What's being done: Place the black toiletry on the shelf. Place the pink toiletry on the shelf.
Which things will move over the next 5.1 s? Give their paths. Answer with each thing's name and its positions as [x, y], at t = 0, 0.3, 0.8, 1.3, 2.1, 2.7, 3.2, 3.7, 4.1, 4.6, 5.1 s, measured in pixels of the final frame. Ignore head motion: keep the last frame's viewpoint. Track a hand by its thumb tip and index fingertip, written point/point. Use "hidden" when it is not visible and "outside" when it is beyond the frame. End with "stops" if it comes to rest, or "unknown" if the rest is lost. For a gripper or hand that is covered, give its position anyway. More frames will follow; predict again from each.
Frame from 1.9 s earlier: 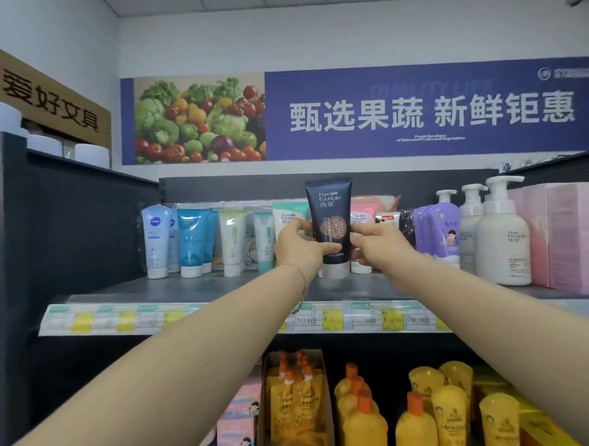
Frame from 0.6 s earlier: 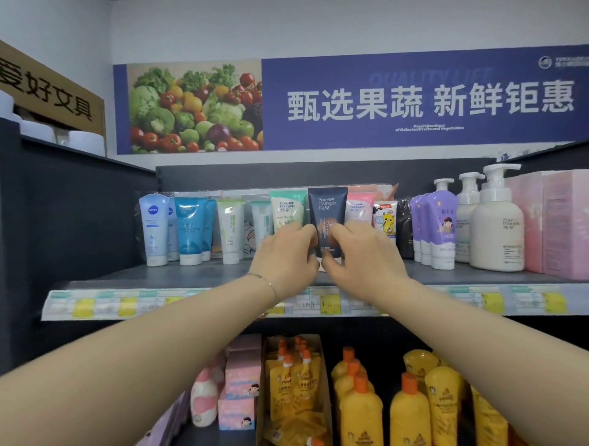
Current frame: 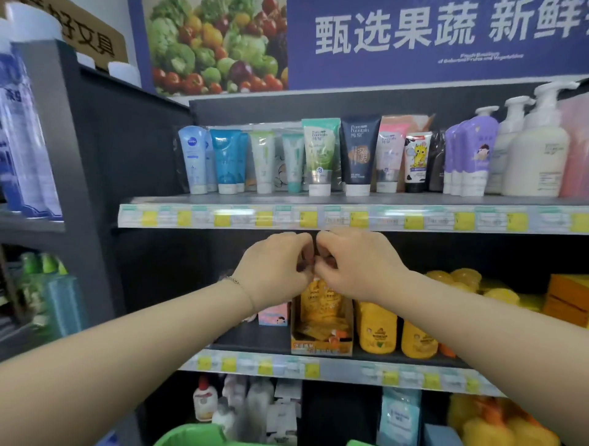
pink Pure Fountain tube: hidden hidden hidden outside outside outside outside outside outside outside [232, 383]
left hand: [311, 263]/[311, 260] [297, 323]/[293, 313] [281, 433]/[281, 413] outside outside unknown
right hand: [312, 253]/[325, 252] [300, 308]/[305, 300] [281, 426]/[291, 421] outside outside outside outside outside outside outside [249, 401]/[248, 371]

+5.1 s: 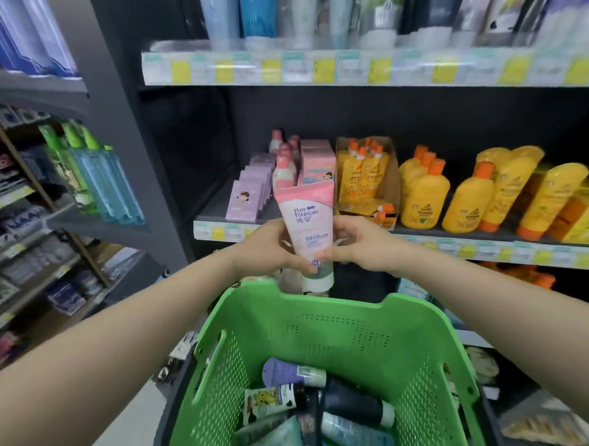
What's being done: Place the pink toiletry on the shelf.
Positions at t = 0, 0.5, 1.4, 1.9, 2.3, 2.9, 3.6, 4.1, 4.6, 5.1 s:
pink Pure Fountain tube: [309, 235] [327, 162] [534, 31] outside outside outside outside outside stops
left hand: [314, 272]/[321, 242] [331, 197]/[336, 171] [523, 76]/[495, 53] outside outside [500, 1]/outside [517, 9]/outside outside [411, 86]/[411, 77] [342, 212]/[339, 196]
right hand: [314, 255]/[308, 233] [331, 186]/[335, 171] [532, 59]/[523, 48] outside outside [520, 14]/outside outside outside [412, 90]/[415, 80] [356, 223]/[363, 214]

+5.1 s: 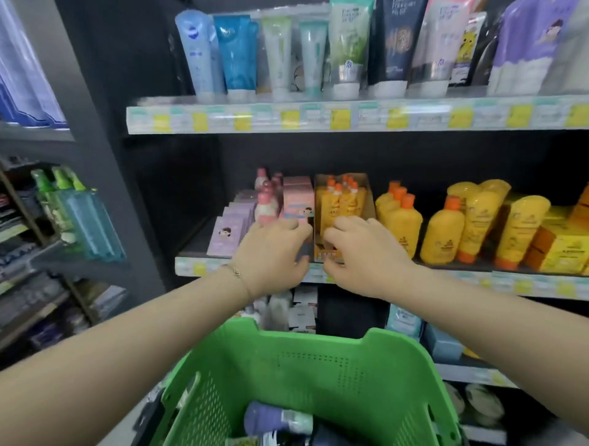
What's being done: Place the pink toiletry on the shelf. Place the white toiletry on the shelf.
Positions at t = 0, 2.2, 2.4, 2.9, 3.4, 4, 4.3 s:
white tube with yellow cartoon: hidden outside outside [300, 436] [313, 382] [310, 296] [311, 234]
left hand: [311, 250]/[308, 235] outside outside [307, 427]/[307, 410] [308, 390]/[310, 372] [307, 322]/[313, 295] [306, 258]/[301, 238]
right hand: [326, 260]/[332, 252] outside/[320, 443] outside outside/[304, 436] [306, 400]/[304, 379] [302, 302]/[302, 292] [299, 243]/[314, 228]

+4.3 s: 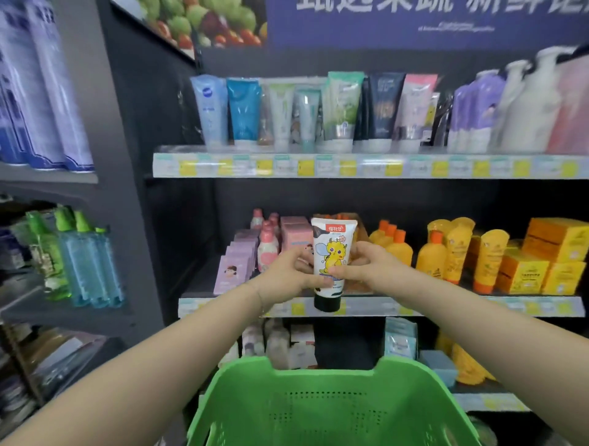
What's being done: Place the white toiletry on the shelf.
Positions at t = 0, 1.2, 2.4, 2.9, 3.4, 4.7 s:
white tube with yellow cartoon: [331, 263] [466, 109] [474, 100] [467, 99] [469, 101] [476, 104]
left hand: [328, 286]/[318, 268] [459, 131]/[435, 125] [438, 123]/[444, 118] [443, 118]/[436, 122] [452, 124]/[439, 129] [354, 189]/[342, 191]
right hand: [325, 272]/[332, 258] [456, 126]/[459, 113] [469, 87]/[447, 104] [460, 91]/[441, 108] [453, 98]/[443, 118] [356, 197]/[358, 192]

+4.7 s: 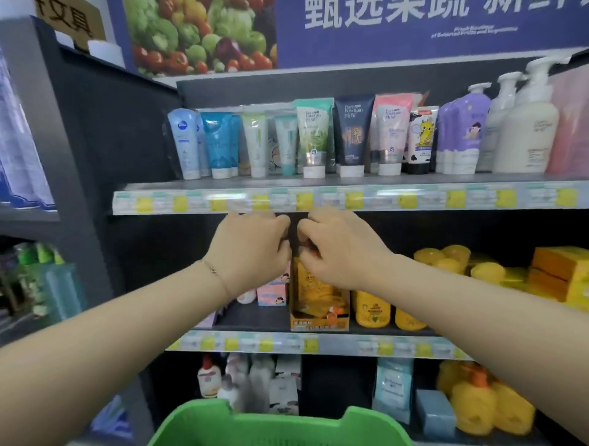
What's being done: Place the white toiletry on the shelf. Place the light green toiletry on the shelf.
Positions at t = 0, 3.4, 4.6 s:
left hand: [295, 233]/[283, 235] outside outside
right hand: [296, 242]/[303, 235] outside outside

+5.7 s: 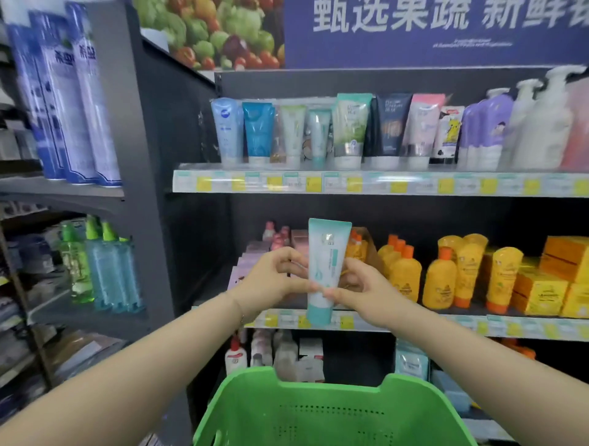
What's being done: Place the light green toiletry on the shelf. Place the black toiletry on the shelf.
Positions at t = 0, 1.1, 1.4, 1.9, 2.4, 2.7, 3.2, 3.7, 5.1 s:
light green tube with teal cap: [325, 270] [333, 117] [326, 106] [315, 118] [321, 124] [318, 127] [318, 130] [318, 130] hidden
left hand: [319, 289]/[309, 271] [332, 128]/[321, 119] [326, 118]/[318, 104] [310, 135]/[308, 119] [313, 139]/[314, 123] [316, 146]/[317, 137] [302, 137]/[306, 132] [300, 150]/[300, 145] [312, 430]/[314, 413]
right hand: [323, 291]/[322, 268] [333, 131]/[348, 129] [324, 117]/[337, 116] [329, 132]/[319, 135] [325, 135]/[320, 132] [321, 142]/[315, 142] [319, 140]/[315, 143] [331, 151]/[336, 146] [326, 419]/[331, 406]

